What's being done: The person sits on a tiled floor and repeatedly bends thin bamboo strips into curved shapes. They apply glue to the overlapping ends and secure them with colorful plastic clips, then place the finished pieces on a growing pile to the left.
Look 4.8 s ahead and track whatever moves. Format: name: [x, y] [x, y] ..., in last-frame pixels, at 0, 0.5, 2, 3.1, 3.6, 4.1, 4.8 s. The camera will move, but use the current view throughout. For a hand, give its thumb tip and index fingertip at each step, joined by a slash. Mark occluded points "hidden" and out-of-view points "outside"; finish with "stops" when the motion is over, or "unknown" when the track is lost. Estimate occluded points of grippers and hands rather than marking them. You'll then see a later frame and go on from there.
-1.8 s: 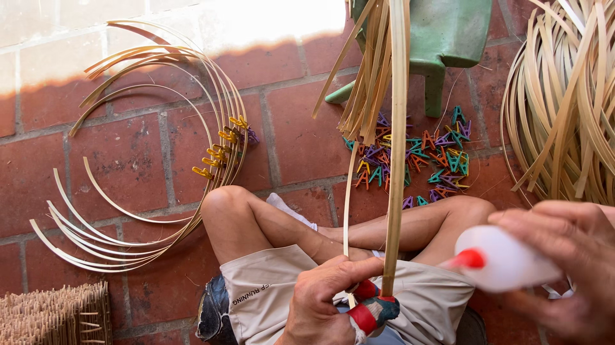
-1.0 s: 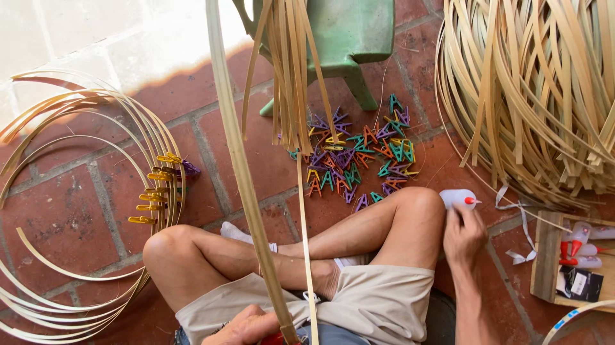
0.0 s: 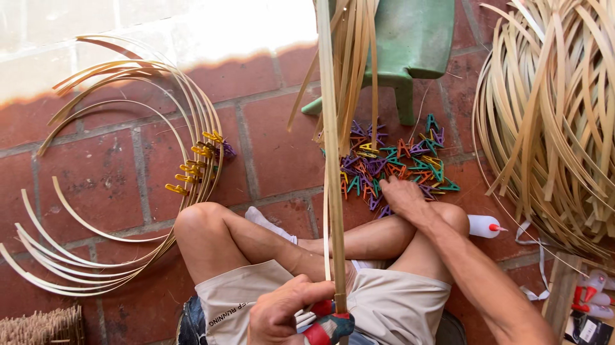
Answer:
joined pair of bamboo strips: [339, 273] [344, 267] [344, 284] [310, 280] [336, 279] [344, 206] [317, 265]
green plastic clip: hidden hidden [350, 307] [342, 293] [363, 294] [353, 293] [339, 291]
green plastic clip: hidden hidden hidden hidden [411, 189] [276, 322] [296, 285]
left hand: [339, 324]/[335, 288] [341, 305]/[337, 274] [342, 326]/[346, 285] [313, 320]/[286, 288] [338, 316]/[311, 282] [341, 315]/[321, 268] [315, 315]/[320, 299]
right hand: [394, 194]/[389, 188] [377, 185]/[389, 185] [373, 320]/[383, 305] [384, 194]/[378, 192] [429, 200]/[423, 191] [301, 337]/[283, 304] [350, 260]/[341, 214]

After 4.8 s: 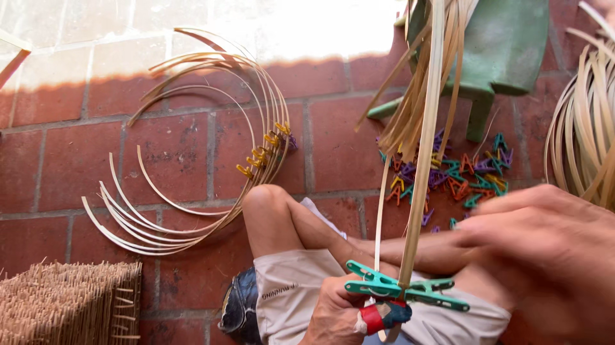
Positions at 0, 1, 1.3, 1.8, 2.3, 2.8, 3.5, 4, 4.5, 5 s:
joined pair of bamboo strips: [407, 264] [384, 267] [66, 254] [216, 177] [234, 185] [249, 177] stops
thin bamboo strip: hidden hidden hidden hidden [385, 76] [385, 89] [328, 240] [341, 190] [342, 219] [329, 223]
thin bamboo strip: hidden hidden hidden hidden hidden hidden [448, 92] [547, 82] [546, 104] [551, 72]
green plastic clip: [434, 293] [30, 326] [162, 220] [214, 178] [238, 180] [243, 176] stops
green plastic clip: [372, 282] outside hidden hidden hidden hidden hidden hidden hidden hidden
left hand: [393, 315]/[397, 300] outside/[96, 303] [27, 219]/[19, 223] [211, 186]/[209, 186] [220, 192]/[224, 181] [281, 162]/[294, 158] [268, 161]/[285, 129] [357, 253]/[357, 219] [395, 271]/[403, 249] [391, 281]/[391, 258]
right hand: [475, 260]/[477, 211] [535, 179]/[524, 147] [499, 188]/[496, 183] [444, 236]/[441, 231] [425, 126]/[426, 122] [357, 147]/[355, 145] [444, 146]/[447, 142] [491, 163]/[488, 156] [452, 231]/[452, 209] [417, 269]/[436, 209]

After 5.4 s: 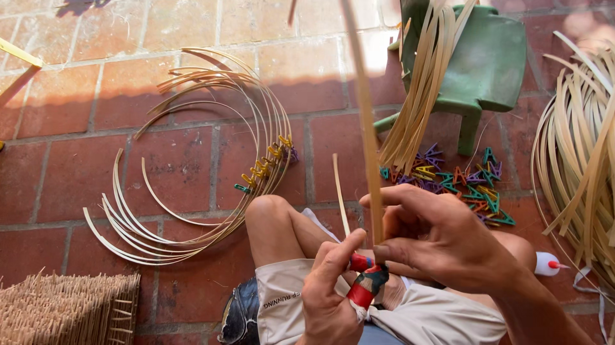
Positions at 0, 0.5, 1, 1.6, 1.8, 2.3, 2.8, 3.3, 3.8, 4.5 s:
white glue bottle with red cap: [545, 264] [544, 262] [542, 260] [533, 246] [488, 257] [495, 256] [495, 261] [562, 228] [545, 251] [542, 247]
thin bamboo strip: [343, 211] [384, 188] [398, 175] [382, 220] [376, 218] [365, 217] [370, 218] [391, 238] [402, 232] [388, 215]
thin bamboo strip: [365, 105] [367, 138] [383, 136] [386, 139] [389, 136] [392, 134] [395, 137] [365, 152] [362, 152] [389, 136]
left hand: [374, 274]/[365, 233] [388, 283]/[381, 238] [405, 283]/[396, 239] [401, 299]/[395, 247] [398, 295]/[395, 246] [394, 297]/[396, 244] [397, 295]/[397, 245] [373, 308]/[365, 258] [370, 301]/[361, 253] [400, 287]/[392, 244]
right hand: [376, 252]/[364, 205] [505, 247]/[511, 232] [518, 256]/[561, 259] [509, 259]/[536, 224] [484, 274]/[489, 223] [491, 278]/[472, 229] [498, 282]/[469, 234] [549, 226]/[586, 216] [542, 243]/[541, 242] [460, 239]/[473, 230]

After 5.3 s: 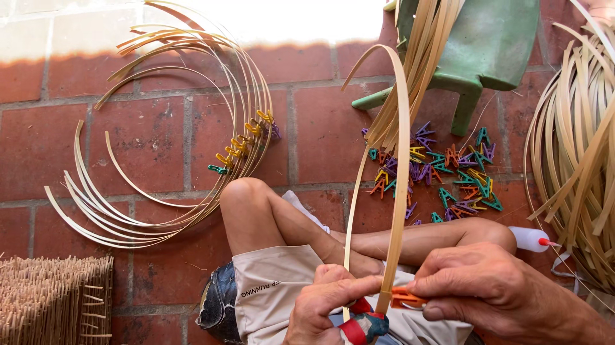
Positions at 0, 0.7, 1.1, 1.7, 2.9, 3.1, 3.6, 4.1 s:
thin bamboo strip: [350, 230] [361, 233] [369, 227] [354, 231] [46, 149] outside hidden hidden
thin bamboo strip: [404, 125] [349, 139] [346, 138] [405, 132] [158, 83] [129, 77] [225, 106] hidden
orange plastic clip: [407, 298] [375, 290] [373, 287] [417, 305] outside [142, 123] hidden hidden
purple plastic clip: hidden hidden [427, 172] [411, 236] outside [105, 116] [210, 163] [217, 164]
left hand: [374, 324]/[380, 280] [340, 317]/[337, 270] [338, 311]/[339, 267] [378, 325]/[377, 292] outside [125, 144]/[124, 138] [214, 174]/[219, 167] [200, 195]/[209, 189]
right hand: [423, 316]/[409, 295] [439, 197]/[436, 191] [437, 185]/[427, 177] [436, 257]/[422, 231] [439, 223]/[439, 214] [438, 228]/[437, 222] [429, 206]/[425, 205] [407, 102]/[411, 100]

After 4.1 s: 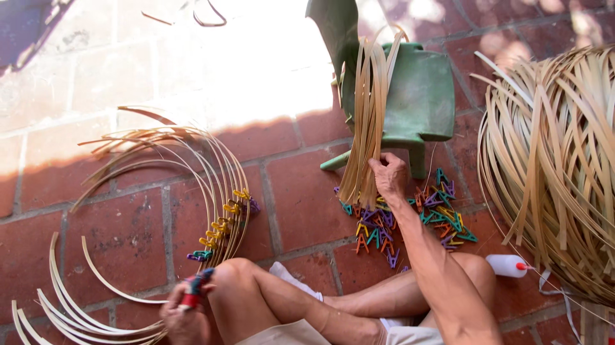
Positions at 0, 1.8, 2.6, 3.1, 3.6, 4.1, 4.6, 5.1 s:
thin bamboo strip: hidden [150, 298] [312, 255] [315, 258] [315, 263] [339, 278] [357, 282] [366, 252]
thin bamboo strip: [379, 120] [198, 215] [350, 157] [338, 155] [335, 161] [339, 191] [317, 211] [336, 204]
left hand: [183, 293]/[192, 284] outside [322, 327]/[318, 292] [316, 327]/[313, 292] [319, 326]/[317, 293] outside/[352, 316] outside/[366, 326] outside/[385, 315]
right hand: [373, 159]/[376, 156] [357, 304]/[358, 296] [348, 189]/[347, 180] [335, 201]/[331, 191] [335, 294]/[318, 235] [365, 332]/[340, 266] [479, 275]/[488, 257] [499, 265]/[524, 263]

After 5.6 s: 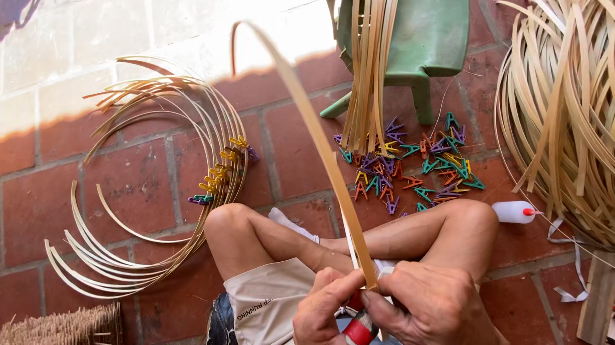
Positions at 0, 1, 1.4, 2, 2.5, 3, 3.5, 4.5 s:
white glue bottle with red cap: [513, 212] [512, 202] [505, 227] [495, 259] [475, 247] [522, 214] [514, 216] [514, 216]
thin bamboo strip: [349, 240] [370, 221] [345, 211] [334, 217] [337, 215] [361, 218] [359, 213] [335, 216]
thin bamboo strip: [312, 125] [304, 130] [338, 126] [353, 112] [357, 116] [298, 121] [292, 118] [364, 118]
left hand: [371, 311]/[364, 269] [349, 300]/[351, 238] [373, 286]/[366, 244] [387, 290]/[381, 243] [391, 286]/[383, 241] [309, 257]/[316, 221] [325, 266]/[317, 228] [368, 302]/[368, 259]
right hand: [364, 285]/[377, 284] [502, 197]/[529, 191] [494, 242]/[519, 198] [491, 281]/[482, 249] [484, 268]/[481, 216] [509, 218]/[538, 207] [484, 221]/[494, 218] [412, 297]/[384, 275]

